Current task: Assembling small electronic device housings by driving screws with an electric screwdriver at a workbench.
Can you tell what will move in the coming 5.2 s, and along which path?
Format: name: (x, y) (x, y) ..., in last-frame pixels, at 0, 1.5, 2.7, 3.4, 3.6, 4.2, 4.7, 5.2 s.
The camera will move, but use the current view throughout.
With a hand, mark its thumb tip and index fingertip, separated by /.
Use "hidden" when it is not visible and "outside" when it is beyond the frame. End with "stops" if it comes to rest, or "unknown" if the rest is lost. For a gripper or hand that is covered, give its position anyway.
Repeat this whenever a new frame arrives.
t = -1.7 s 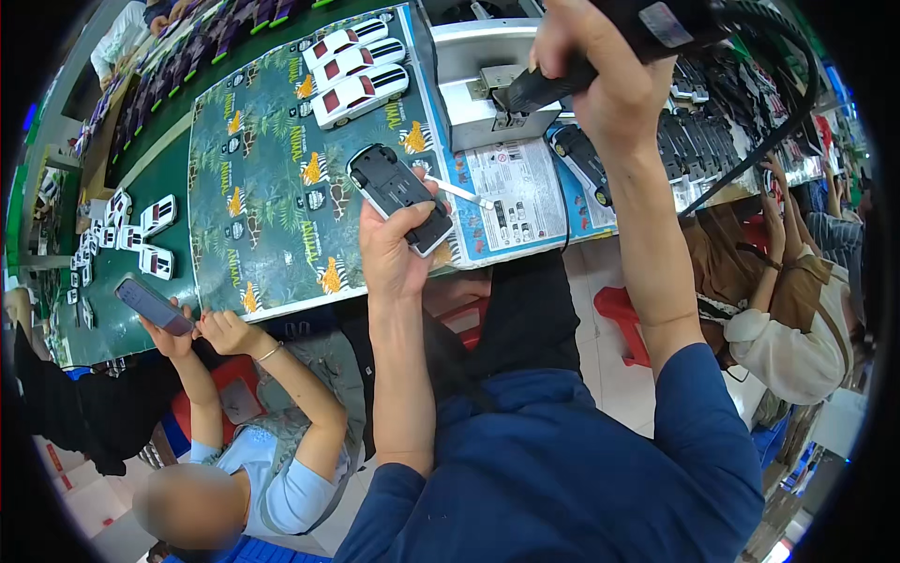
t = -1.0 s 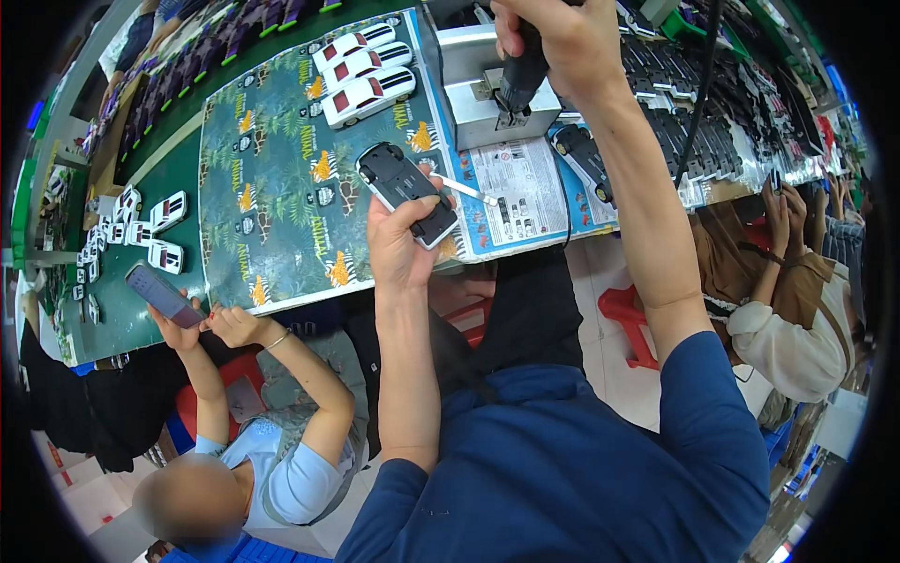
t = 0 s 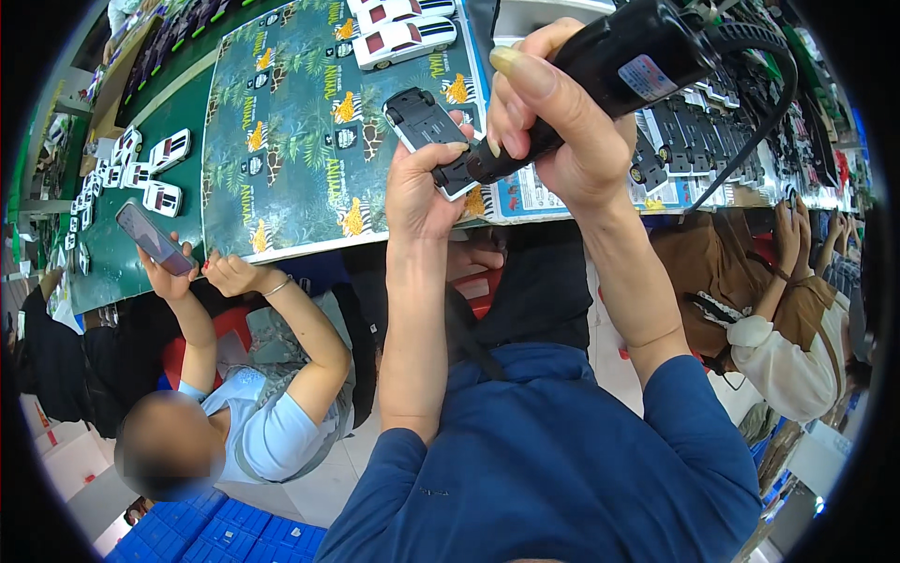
black electric screwdriver: (584, 87) (664, 166) (643, 148) (603, 141) (606, 144) (604, 154) (762, 270) (805, 309)
white toy car with black underside: (435, 141) (240, 168) (228, 179) (214, 183) (175, 217) (110, 257) hidden hidden
white toy car with black underside: (163, 198) (163, 198) (152, 209) (64, 244) (64, 244) (64, 244) hidden hidden
white toy car with black underside: (639, 134) (639, 134) (639, 134) (639, 134) (639, 134) (639, 134) (639, 134) (660, 158)
left hand: (456, 150)/(438, 107) (270, 177)/(247, 139) (190, 188)/(152, 202) (249, 183)/(212, 163) (203, 219)/(175, 200) (157, 236)/(133, 241) (433, 204)/(426, 189) (637, 165)/(586, 126)
right hand: (510, 76)/(505, 72) (683, 173)/(647, 136) (694, 157)/(656, 123) (663, 138)/(631, 111) (661, 147)/(632, 119) (657, 162)/(626, 128) (766, 357)/(769, 290) (797, 388)/(802, 327)

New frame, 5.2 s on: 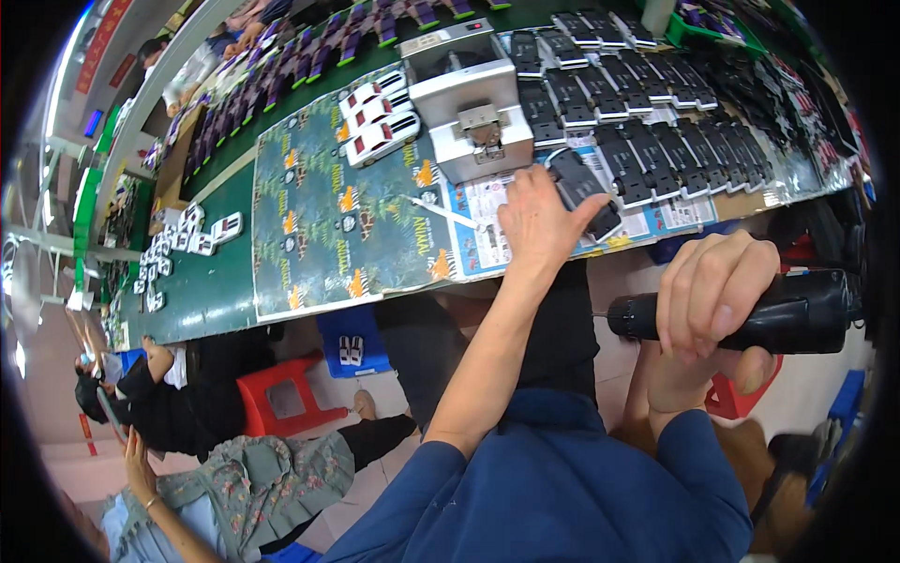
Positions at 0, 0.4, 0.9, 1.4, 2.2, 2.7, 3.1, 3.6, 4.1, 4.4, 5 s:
black electric screwdriver: (734, 315) (687, 204) (485, 67) (493, 96) (452, 153) (453, 165) (522, 77) (452, 74) (461, 198) (456, 198) (466, 203)
white toy car with black underside: (582, 193) (530, 220) (401, 237) (398, 251) (397, 252) (391, 253) (391, 248) (394, 241) (388, 243) stops
left hand: (598, 202)/(545, 177) (569, 219)/(539, 202) (438, 223)/(444, 217) (455, 225)/(456, 214) (464, 229)/(464, 216) (466, 230)/(467, 217) (448, 238)/(434, 205) (443, 237)/(427, 202) (445, 229)/(431, 202) stops
right hand: (738, 420)/(725, 339) (743, 210)/(701, 170) (412, 61)/(439, 72) (444, 77)/(458, 89) (385, 179)/(409, 173) (391, 186)/(417, 181) (467, 33)/(489, 44) (383, 58)/(413, 77) (427, 200)/(434, 190) (408, 216)/(426, 204) (427, 228)/(430, 206)

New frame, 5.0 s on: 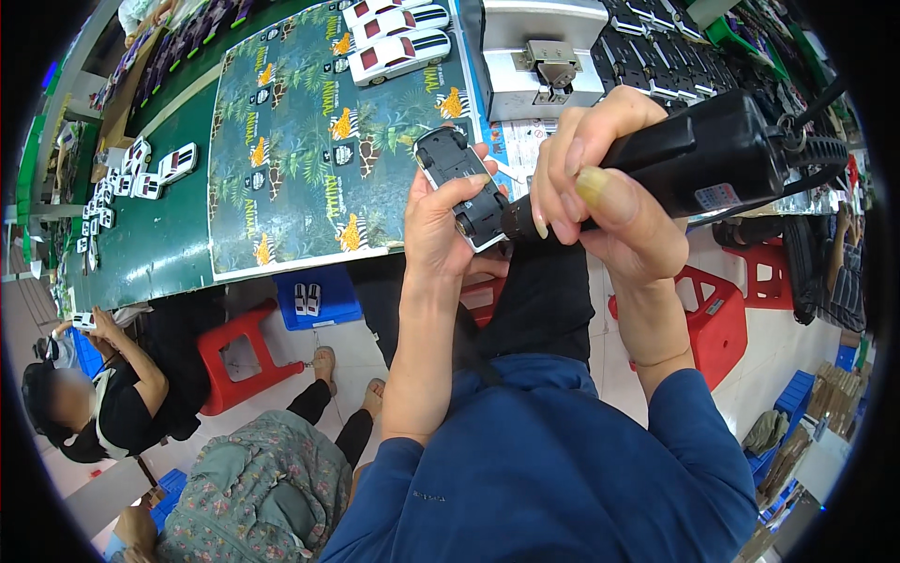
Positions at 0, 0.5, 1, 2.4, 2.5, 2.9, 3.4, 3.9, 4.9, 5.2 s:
black electric screwdriver: (647, 169) (633, 187) (669, 237) (658, 185) (654, 183) (625, 166) (742, 255) (826, 318) (666, 23) outside
white toy car with black underside: (464, 187) (467, 188) (470, 194) (199, 212) (195, 212) (140, 233) hidden hidden hidden hidden
white toy car with black underside: hidden hidden hidden hidden hidden hidden hidden (657, 143) (493, 190) (487, 190)
left hand: (480, 181)/(461, 144) (457, 156)/(462, 138) (384, 149)/(485, 135) (239, 206)/(212, 187) (232, 205)/(207, 187) (176, 215)/(152, 209) (498, 196)/(494, 176) (665, 145)/(629, 98) (501, 176)/(493, 156) (492, 166)/(492, 155)
right hand: (582, 187)/(572, 154) (535, 246)/(556, 192) (704, 317)/(671, 222) (700, 178)/(669, 146) (697, 176)/(666, 144) (678, 152)/(647, 125) (778, 315)/(768, 257) (817, 395)/(828, 330) outside outside

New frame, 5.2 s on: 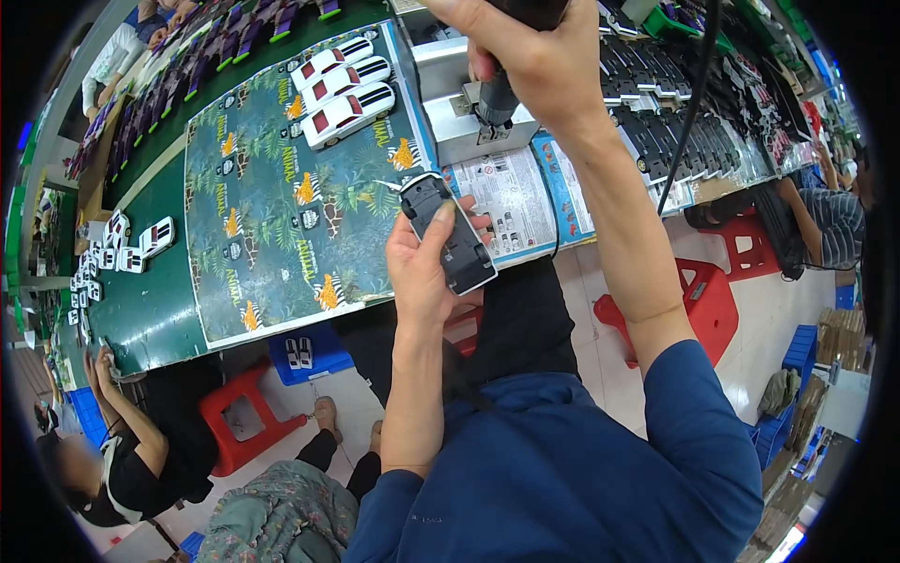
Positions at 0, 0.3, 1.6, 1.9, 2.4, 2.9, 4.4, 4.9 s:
black electric screwdriver: (520, 28) (604, 99) (611, 129) (616, 58) (536, 72) (584, 196) (548, 194) (590, 242)
white toy car with black underside: (447, 234) (460, 235) (455, 240) (439, 238) (432, 237) (434, 229) (424, 228) (242, 268)
left hand: (448, 210)/(447, 199) (470, 212)/(464, 198) (461, 217)/(456, 198) (452, 241)/(432, 188) (445, 238)/(422, 185) (446, 225)/(425, 183) (430, 215)/(424, 184) (291, 271)/(251, 233)
right hand: outside/(463, 28) (580, 44)/(558, 45) (582, 104)/(566, 91) outside/(566, 6) (486, 38)/(491, 56) (524, 205)/(526, 196) (480, 237)/(492, 210) (648, 261)/(607, 216)

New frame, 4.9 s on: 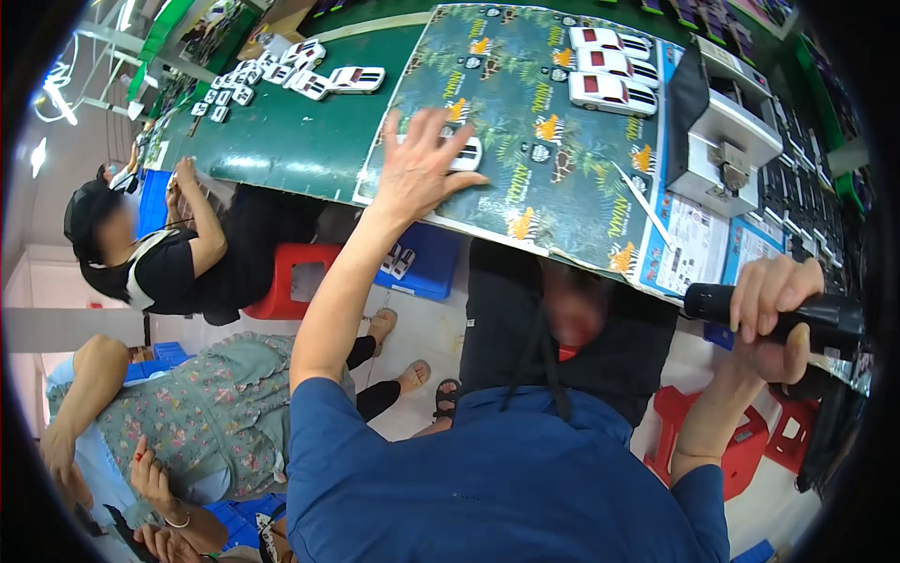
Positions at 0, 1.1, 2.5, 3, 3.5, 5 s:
black electric screwdriver: (773, 312) (824, 399) (821, 191) (804, 191) (797, 219) (808, 173)
white toy car with black underside: hidden hidden (707, 259) (692, 263) (693, 266) (674, 249)
left hand: (485, 185)/(470, 129) (707, 272)/(715, 246) (659, 234)/(656, 224) (669, 246)/(665, 232) (678, 253)/(674, 234) (637, 241)/(639, 203)
right hand: (799, 347)/(789, 302) (820, 461)/(833, 406) (809, 127)/(809, 139) (796, 132)/(793, 150) (764, 177)/(764, 177) (794, 107)/(790, 132)

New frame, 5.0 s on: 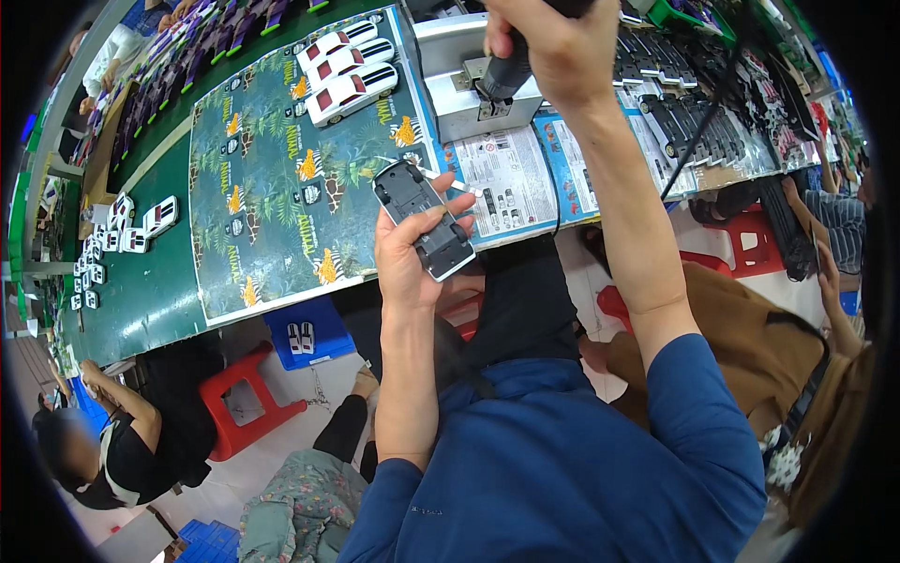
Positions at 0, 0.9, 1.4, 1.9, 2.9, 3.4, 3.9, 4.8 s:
black electric screwdriver: (541, 21) (537, 145) (533, 150) (619, 188) (653, 177) (633, 174) (612, 166) (803, 279)
white toy car with black underside: (423, 218) (409, 214) (403, 212) (392, 225) (367, 218) (194, 270) (116, 306) hidden
left hand: (435, 214)/(423, 176) (432, 207)/(420, 172) (423, 200)/(424, 170) (352, 187)/(416, 162) (324, 180)/(392, 152) (269, 256)/(234, 223) (233, 269)/(209, 254) (669, 144)/(639, 115)
right hand: outside (453, 173)/(469, 163) (455, 196)/(478, 176) (693, 216)/(627, 160) (681, 176)/(642, 146) (680, 163)/(650, 140) (659, 154)/(631, 135) (788, 355)/(785, 296)

